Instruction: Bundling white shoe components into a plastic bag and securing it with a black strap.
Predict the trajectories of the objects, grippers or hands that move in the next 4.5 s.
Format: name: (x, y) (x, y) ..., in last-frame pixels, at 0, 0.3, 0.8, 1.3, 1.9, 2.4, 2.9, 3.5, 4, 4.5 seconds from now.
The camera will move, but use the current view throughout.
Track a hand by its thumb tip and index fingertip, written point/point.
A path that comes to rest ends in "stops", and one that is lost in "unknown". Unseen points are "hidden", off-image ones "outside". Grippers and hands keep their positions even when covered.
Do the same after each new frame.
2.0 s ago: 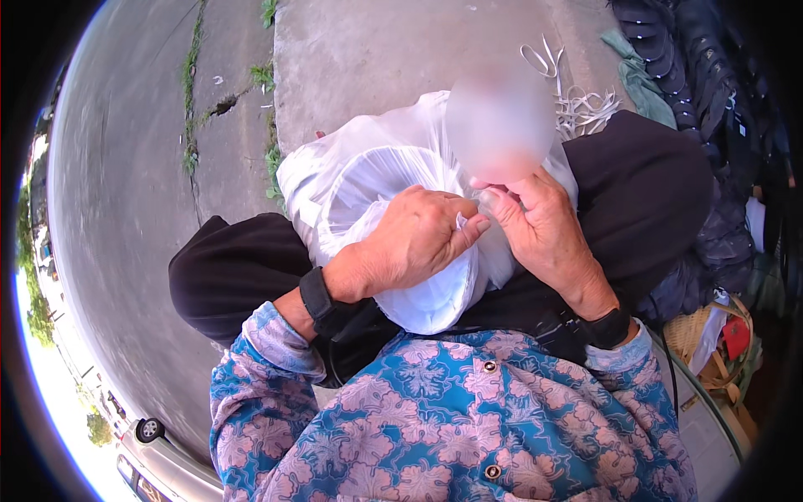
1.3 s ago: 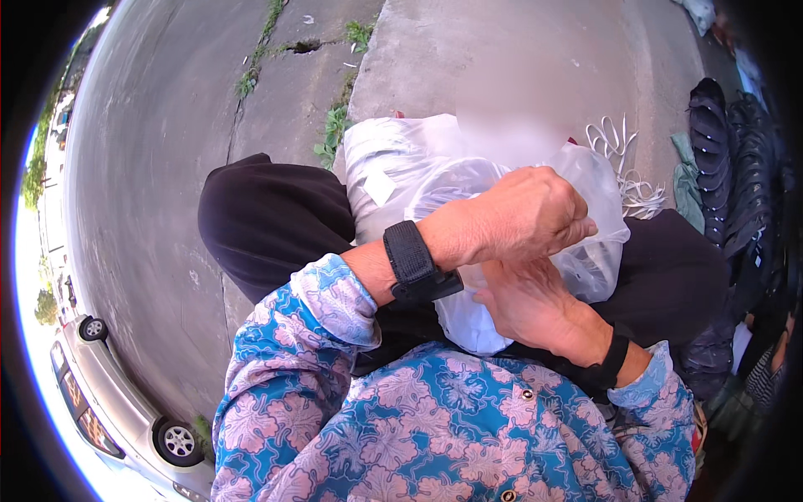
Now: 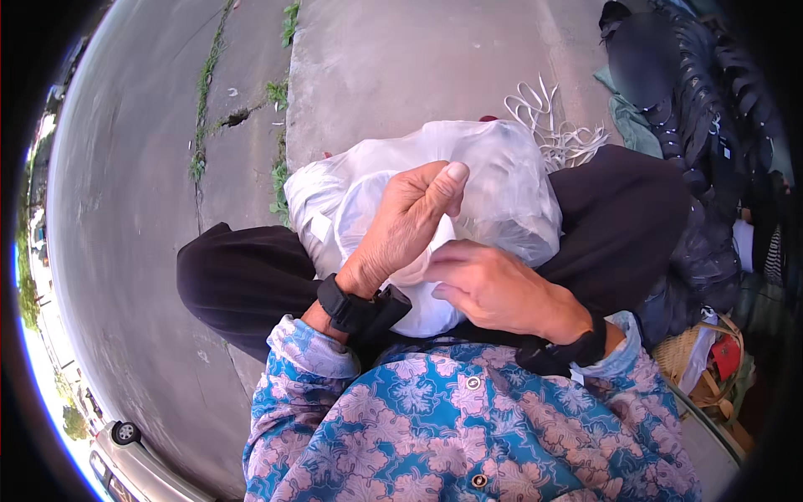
translucent plastic bag of white components: (424, 211) (436, 214) (435, 211) (436, 212) (438, 215) (443, 214) (436, 196) (422, 197) (437, 194) (457, 203)
left hand: (460, 164)/(452, 207) (492, 204)/(461, 223) (496, 264)/(488, 234) (497, 232)/(487, 224) (472, 189)/(487, 205) (480, 203)/(490, 211) (489, 222)/(496, 199) (466, 265)/(457, 194) (474, 264)/(487, 225) (459, 251)/(453, 236)
right hand: (441, 290)/(437, 279) (514, 206)/(514, 195) (527, 183)/(535, 182) (507, 228)/(501, 219) (518, 197)/(511, 207) (488, 248)/(495, 253) (474, 237)/(468, 215) (466, 217)/(463, 224) (457, 233)/(451, 222) (452, 219)/(458, 202)

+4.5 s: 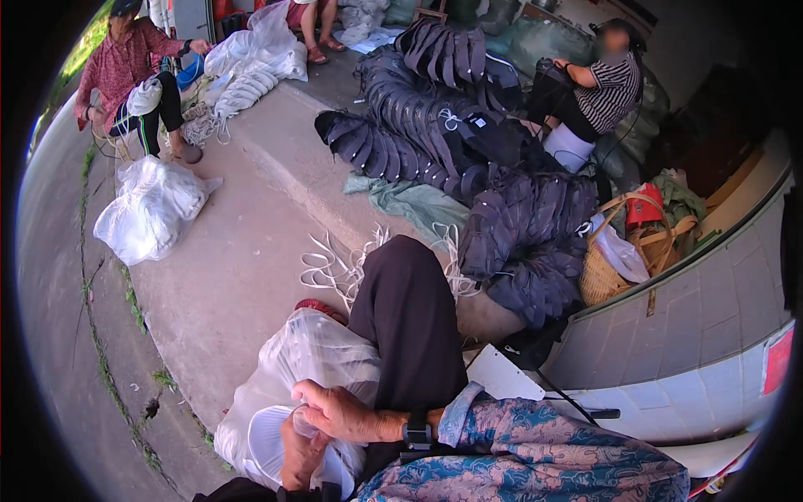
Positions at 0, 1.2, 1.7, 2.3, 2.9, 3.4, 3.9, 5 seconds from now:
translucent plastic bag of white components: (301, 399) (280, 405) (279, 408) (309, 388) (318, 385) (301, 404) (292, 419) (297, 419)
left hand: (333, 423)/(323, 416) (334, 402)/(330, 404) (334, 406)/(327, 399) (302, 403)/(302, 402) (299, 417)/(299, 411) (346, 424)/(330, 417) (336, 418)/(331, 417) (321, 421)/(321, 420)
right hand: (303, 413)/(297, 400) (306, 395)/(298, 385) (308, 395)/(301, 381) (324, 430)/(301, 396) (310, 415)/(319, 412) (321, 410)/(332, 408) (331, 403)/(315, 396) (326, 423)/(330, 417)

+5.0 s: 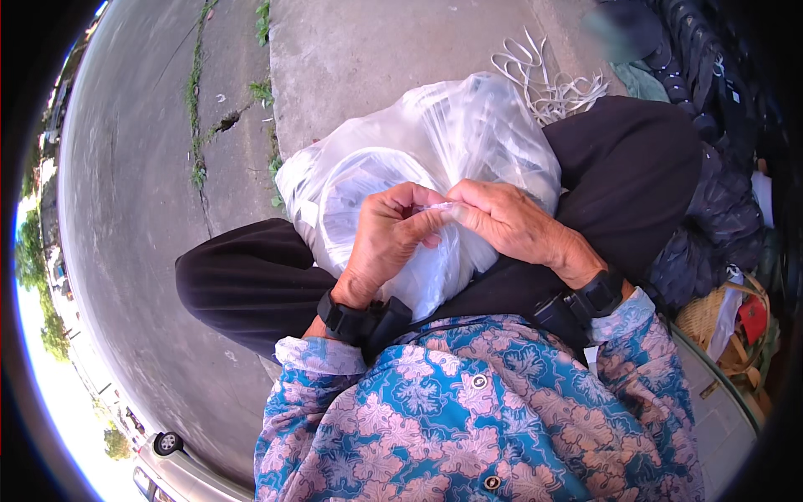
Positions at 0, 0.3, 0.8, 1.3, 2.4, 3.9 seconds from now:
translucent plastic bag of white components: (420, 188) (424, 184) (412, 160) (399, 160) (431, 116) (401, 122)
left hand: (450, 209)/(447, 208) (457, 214)/(453, 203) (471, 184)/(456, 147) (457, 157)/(456, 158) (362, 25)/(368, 63) (471, 79)/(458, 85)
right hand: (456, 217)/(462, 212) (449, 218)/(464, 214) (424, 139)/(434, 142) (426, 135)/(439, 139) (497, 84)/(500, 49) (410, 192)/(399, 188)

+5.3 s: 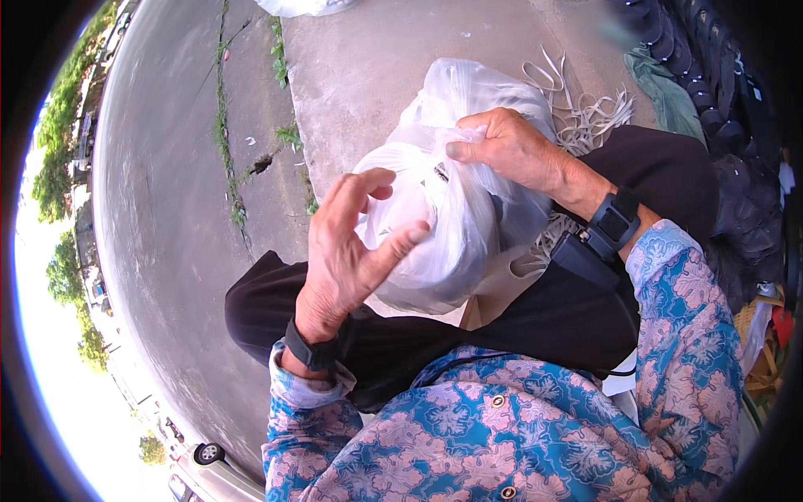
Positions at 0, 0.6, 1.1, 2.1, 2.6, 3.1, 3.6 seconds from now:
translucent plastic bag of white components: (452, 186) (441, 187) (439, 188) (447, 174) (442, 154) (461, 150) (436, 151)
left hand: (428, 223)/(389, 174) (461, 236)/(408, 188) (457, 196)/(438, 190) (443, 146)/(445, 155) (428, 140)/(440, 142) (458, 189)/(426, 123) (478, 187)/(479, 148)
right hand: (450, 150)/(456, 160) (445, 146)/(451, 154) (443, 145)/(440, 146) (454, 139)/(448, 138) (444, 164)/(454, 142) (432, 163)/(442, 162) (442, 170)/(432, 151)

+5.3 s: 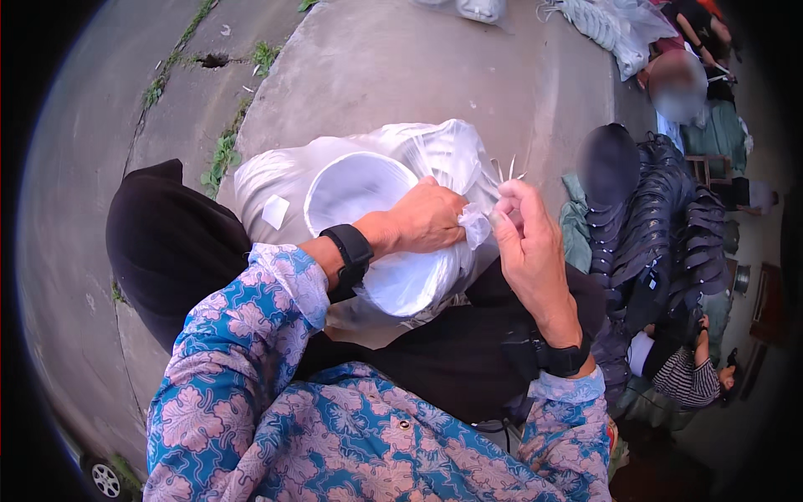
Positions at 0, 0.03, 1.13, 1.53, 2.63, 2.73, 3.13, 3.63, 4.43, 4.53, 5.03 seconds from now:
translucent plastic bag of white components: (370, 220) (370, 219) (395, 209) (445, 205) (446, 196) (443, 195) (439, 193) (419, 198) (434, 212) stops
left hand: (462, 231)/(458, 227) (462, 230)/(458, 226) (469, 230)/(484, 220) (484, 208)/(475, 212) (422, 206)/(405, 212) (401, 223)/(397, 222) (425, 248)/(437, 215) (440, 273)/(431, 254) (399, 247)/(406, 224) (401, 246)/(404, 222) (435, 235)/(424, 215)
right hand: (488, 225)/(494, 201) (496, 222)/(508, 189) (455, 263)/(474, 191) (440, 220)/(442, 190) (446, 181)/(426, 191) (447, 183)/(426, 189) (446, 203)/(444, 202) (445, 221)/(446, 216) (421, 221)/(420, 213) (422, 219)/(422, 212) (410, 191)/(412, 184)

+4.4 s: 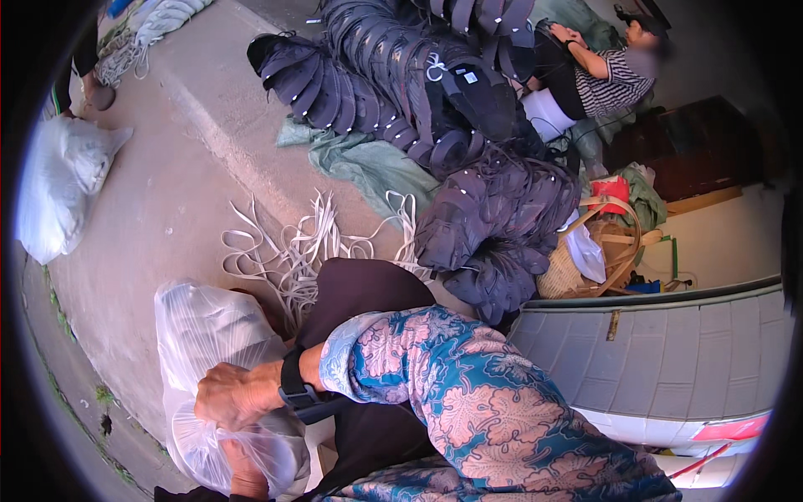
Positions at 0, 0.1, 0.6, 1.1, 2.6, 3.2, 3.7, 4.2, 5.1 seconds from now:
translucent plastic bag of white components: (228, 383) (225, 385) (224, 384) (221, 384) (221, 381) (230, 416) (152, 382) (154, 364) (170, 301)
left hand: (253, 423)/(237, 401) (253, 421)/(237, 400) (246, 399)/(233, 383) (187, 431)/(197, 420) (216, 389)/(207, 367) (179, 380)/(181, 369) (102, 416)/(96, 401) (90, 372)/(79, 345) (131, 296)/(125, 275)
right hand: (225, 420)/(222, 410) (225, 417)/(220, 411) (202, 413)/(198, 402) (203, 419)/(208, 407) (206, 411)/(205, 398) (230, 396)/(230, 378) (362, 408)/(365, 394) (396, 382)/(401, 366) (444, 407)/(435, 407)

